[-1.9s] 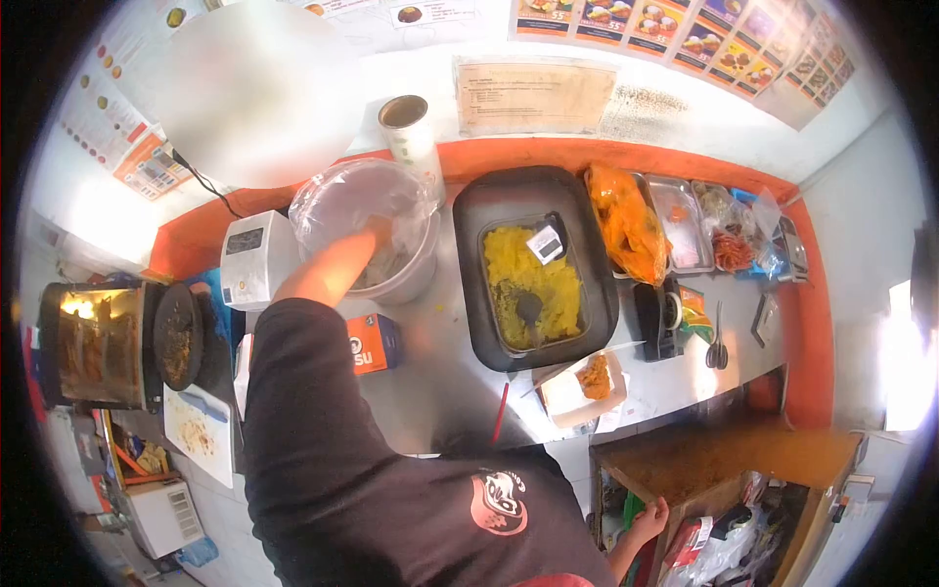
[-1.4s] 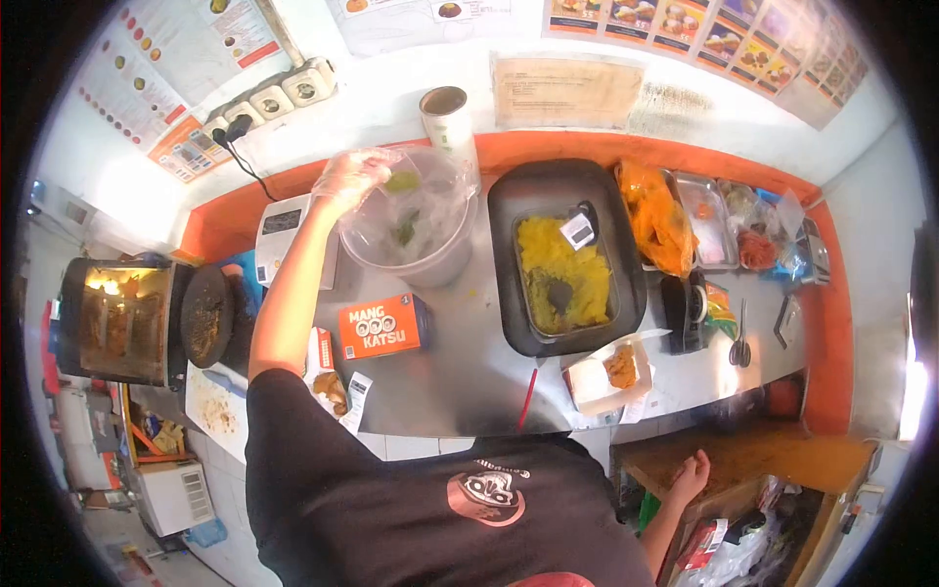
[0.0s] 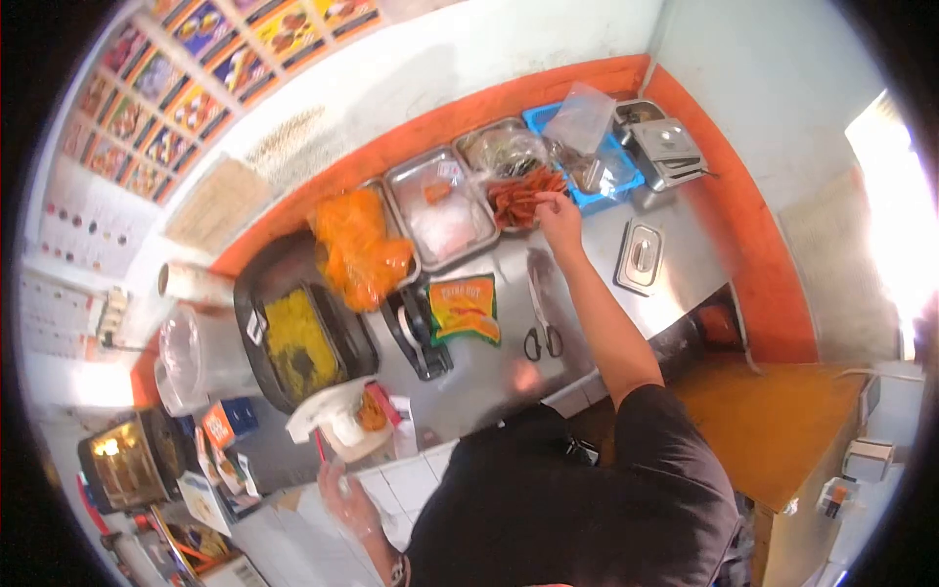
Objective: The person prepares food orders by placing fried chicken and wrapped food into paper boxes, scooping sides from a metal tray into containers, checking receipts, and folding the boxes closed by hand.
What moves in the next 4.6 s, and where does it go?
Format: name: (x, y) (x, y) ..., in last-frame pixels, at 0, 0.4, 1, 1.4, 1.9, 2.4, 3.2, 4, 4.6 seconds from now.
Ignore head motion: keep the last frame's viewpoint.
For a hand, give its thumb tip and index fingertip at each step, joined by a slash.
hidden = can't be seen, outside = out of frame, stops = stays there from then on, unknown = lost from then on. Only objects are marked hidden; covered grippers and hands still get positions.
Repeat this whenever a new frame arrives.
small clear packet of brown sauce: hidden hidden hidden hidden hidden (588, 169) (595, 157) (631, 146) (597, 166)
left hand: (352, 480)/(340, 470) (359, 487)/(347, 478) (362, 464)/(352, 452) (358, 468)/(348, 458) (357, 470)/(348, 459) (361, 480)/(347, 467) (367, 471)/(358, 461) (375, 471)/(365, 461) (376, 472)/(368, 458)
right hand: (541, 205)/(539, 198) (586, 146)/(581, 136) (605, 167)/(606, 172) (588, 177)/(585, 178) (598, 176)/(593, 172) (598, 162)/(598, 160) (608, 152)/(612, 151) (646, 150)/(647, 146) (603, 167)/(602, 165)

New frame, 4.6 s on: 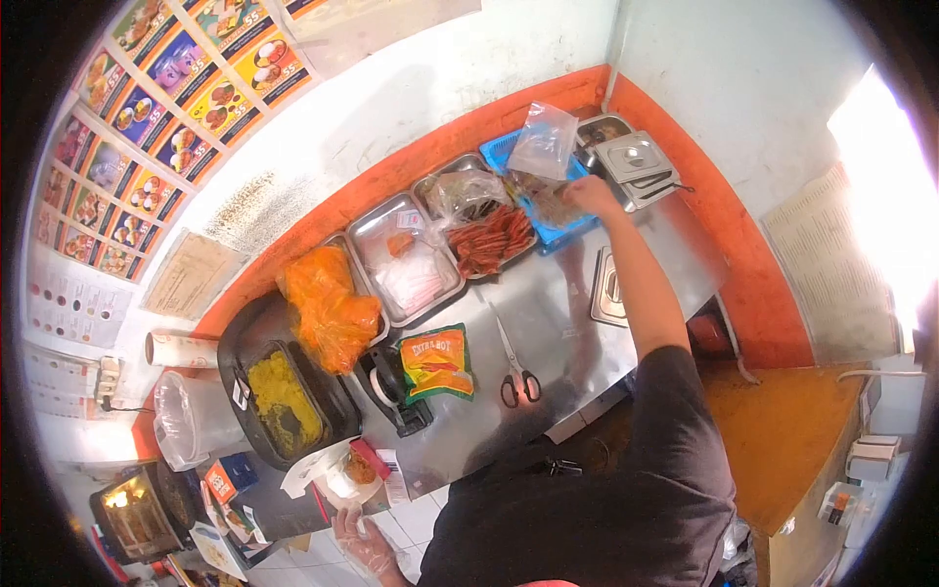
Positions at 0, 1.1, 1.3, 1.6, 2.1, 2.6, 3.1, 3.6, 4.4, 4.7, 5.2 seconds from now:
clear packet of red chili sauce: hidden (568, 194) (577, 177) (572, 191) (425, 399) (351, 467) stops
black mesh food cover: (288, 382) (288, 382) (288, 382) (288, 382) (288, 382) (288, 382) (288, 382) (288, 382) (288, 382) (282, 375) (234, 353)
left hand: (368, 526)/(358, 513) (370, 529)/(362, 522) (368, 527)/(359, 519) (363, 527)/(354, 517) (341, 536)/(335, 528) (288, 539)/(279, 529) (292, 502)/(286, 492) (329, 508)/(323, 499) (287, 465)/(288, 466) (289, 460)/(289, 460) (182, 462)/(186, 456)
right hand: (567, 198)/(566, 194) (561, 192)/(570, 190) (594, 165)/(593, 169) (595, 179)/(589, 177) (419, 392)/(413, 391) (355, 472)/(359, 461) (338, 467)/(327, 448) (372, 469)/(368, 466) (337, 396)/(343, 397) (321, 400)/(330, 401) (285, 402)/(286, 401)

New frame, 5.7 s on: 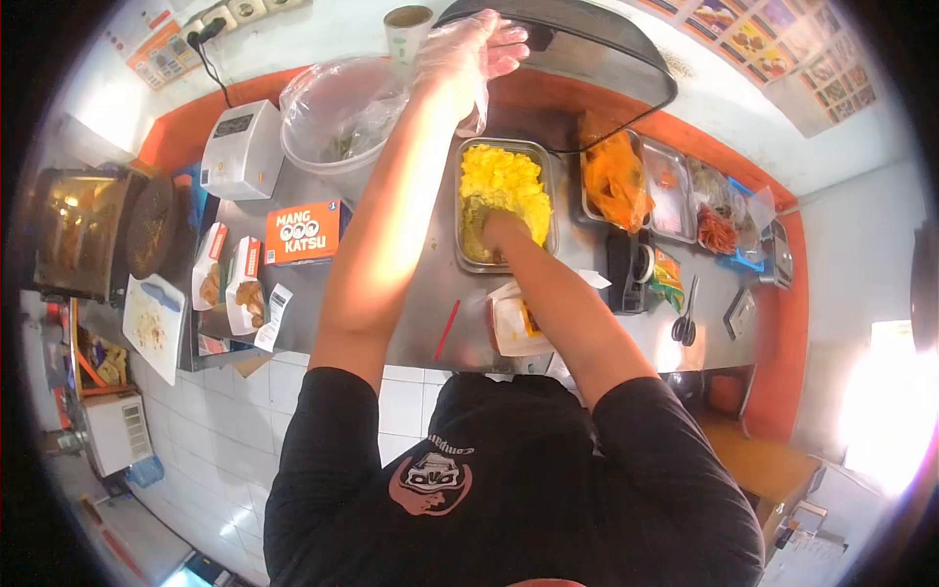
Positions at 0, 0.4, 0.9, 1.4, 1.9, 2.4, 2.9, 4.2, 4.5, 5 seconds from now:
black mesh food cover: (560, 62) (537, 132) stops
small serving scoop: (484, 220) (493, 210) (475, 177) (478, 191) (501, 189) (563, 318) (554, 326) (498, 208) stops
left hand: (492, 13)/(499, 25) (455, 95)/(469, 101) (466, 251)/(469, 251) (467, 253)/(472, 242) (450, 263)/(448, 251) (435, 305)/(434, 292) (442, 309)/(440, 296) (505, 330)/(498, 328) (506, 326)/(494, 328) (519, 335)/(509, 309)
right hand: (486, 241)/(488, 241) (498, 214)/(502, 210) (472, 197)/(477, 186) (477, 203)/(479, 206) (522, 195)/(524, 195) (591, 324)/(593, 328) (566, 348)/(572, 342) (578, 326)/(585, 323) (578, 324)/(586, 323) (578, 337)/(584, 307)

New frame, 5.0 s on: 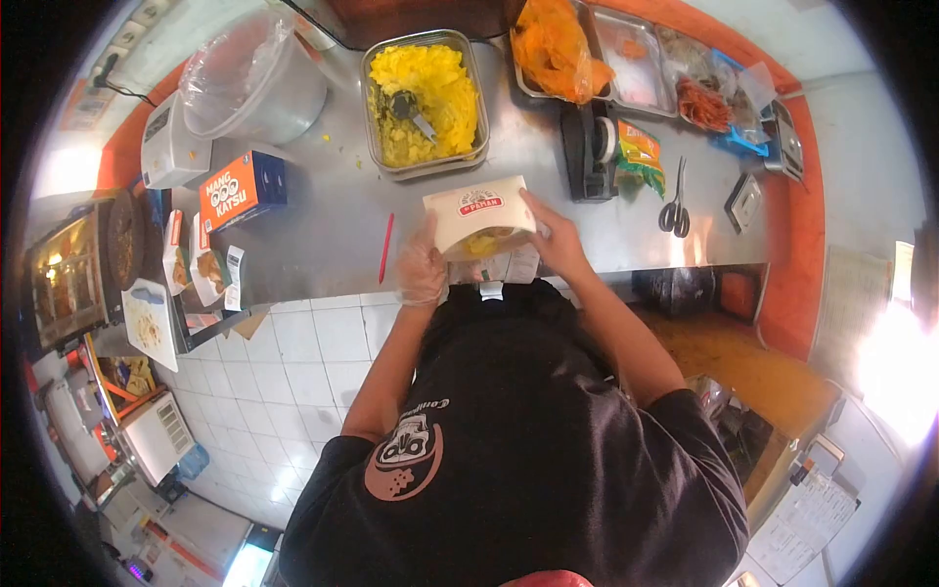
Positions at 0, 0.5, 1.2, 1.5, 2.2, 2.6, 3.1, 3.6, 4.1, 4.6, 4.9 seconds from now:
cream and red paper meal box: (478, 219) (480, 218) (480, 216) (496, 210) (497, 198) (495, 193) (485, 204) (481, 200) (477, 196) (479, 190) (483, 190)
left hand: (450, 241)/(432, 214) (458, 260)/(441, 215) (459, 279)/(449, 220) (490, 243)/(499, 192) (497, 235)/(498, 185) (506, 221)/(482, 157) (500, 217)/(460, 157) (497, 220)/(466, 158) (490, 227)/(458, 149) (500, 220)/(459, 160) (520, 225)/(495, 177)
right hand: (522, 234)/(523, 197) (521, 243)/(520, 198) (525, 243)/(513, 225) (530, 238)/(520, 218) (608, 207)/(614, 203) (578, 214)/(578, 213) (489, 201)/(520, 201) (497, 207)/(522, 185) (493, 204)/(517, 179) (490, 195)/(513, 180) (611, 179)/(617, 180)

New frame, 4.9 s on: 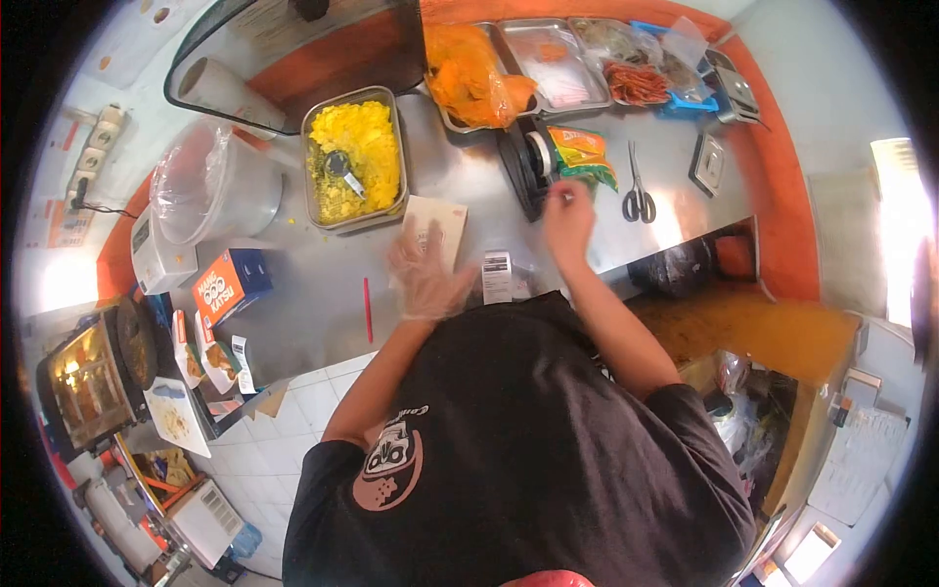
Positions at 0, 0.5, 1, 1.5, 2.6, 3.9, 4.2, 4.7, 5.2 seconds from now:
cream and red paper meal box: (433, 238) (431, 246) (431, 246) (429, 253) (488, 232) stops
white printed receipt: (497, 276) (493, 277) (422, 264) (413, 253) (493, 240) stops
white printed receipt: (242, 364) (242, 364) (242, 364) (242, 364) (242, 364) (244, 357) (274, 341) (310, 312) (311, 311)
open clamshell box of fried chicken: (216, 355) (216, 355) (216, 355) (216, 355) (216, 355) (212, 347) (220, 342) (241, 340) (250, 327)
open clamshell box of fried chicken: (186, 351) (186, 351) (186, 351) (186, 351) (186, 351) (180, 355) (195, 359) (225, 378) (242, 378)
left hand: (471, 262)/(436, 225) (499, 284)/(478, 286) (421, 267)/(408, 257) (412, 272)/(392, 245) (342, 325)/(324, 313) (203, 369)/(200, 367) (215, 368)/(213, 370) (246, 364)/(249, 369) (255, 344)/(260, 354)
right hand: (550, 191)/(557, 190) (564, 204)/(575, 199) (531, 243)/(536, 244) (421, 237)/(417, 215) (398, 342)/(381, 325) (259, 384)/(245, 369) (287, 361)/(277, 352) (322, 336)/(314, 327) (324, 331)/(316, 325)

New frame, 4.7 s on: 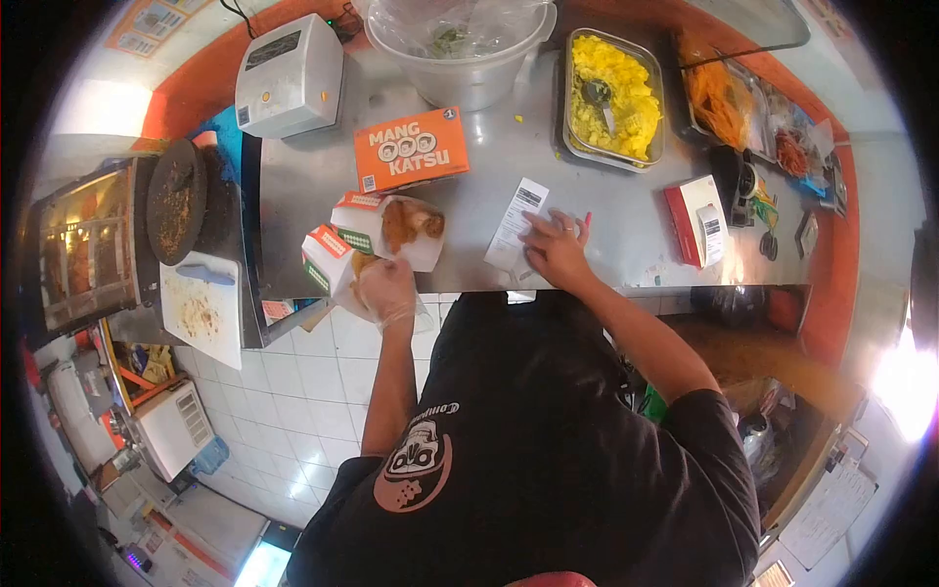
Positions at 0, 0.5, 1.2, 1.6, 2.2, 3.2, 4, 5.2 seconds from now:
white printed receipt: (516, 225) (518, 223) (529, 207) (540, 205) (545, 203) (533, 193) stops
open clamshell box of fried chicken: (390, 227) (413, 215) stops
open clamshell box of fried chicken: (343, 271) (379, 278) (420, 273) (459, 271) (469, 268) (503, 246) (494, 241) (486, 243)
left hand: (398, 260)/(394, 268) (435, 237)/(423, 253) (485, 243)/(468, 236) (495, 247)/(482, 230) (452, 298)/(453, 291) (520, 296)/(507, 277) (494, 280)/(495, 269) (486, 279)/(486, 268)
right hand: (534, 256)/(525, 242) (539, 251)/(529, 241) (534, 261)/(525, 248) (538, 264)/(532, 242) (540, 248)/(537, 220) (724, 201)/(718, 185) (756, 212)/(755, 220) (761, 199)/(764, 193)

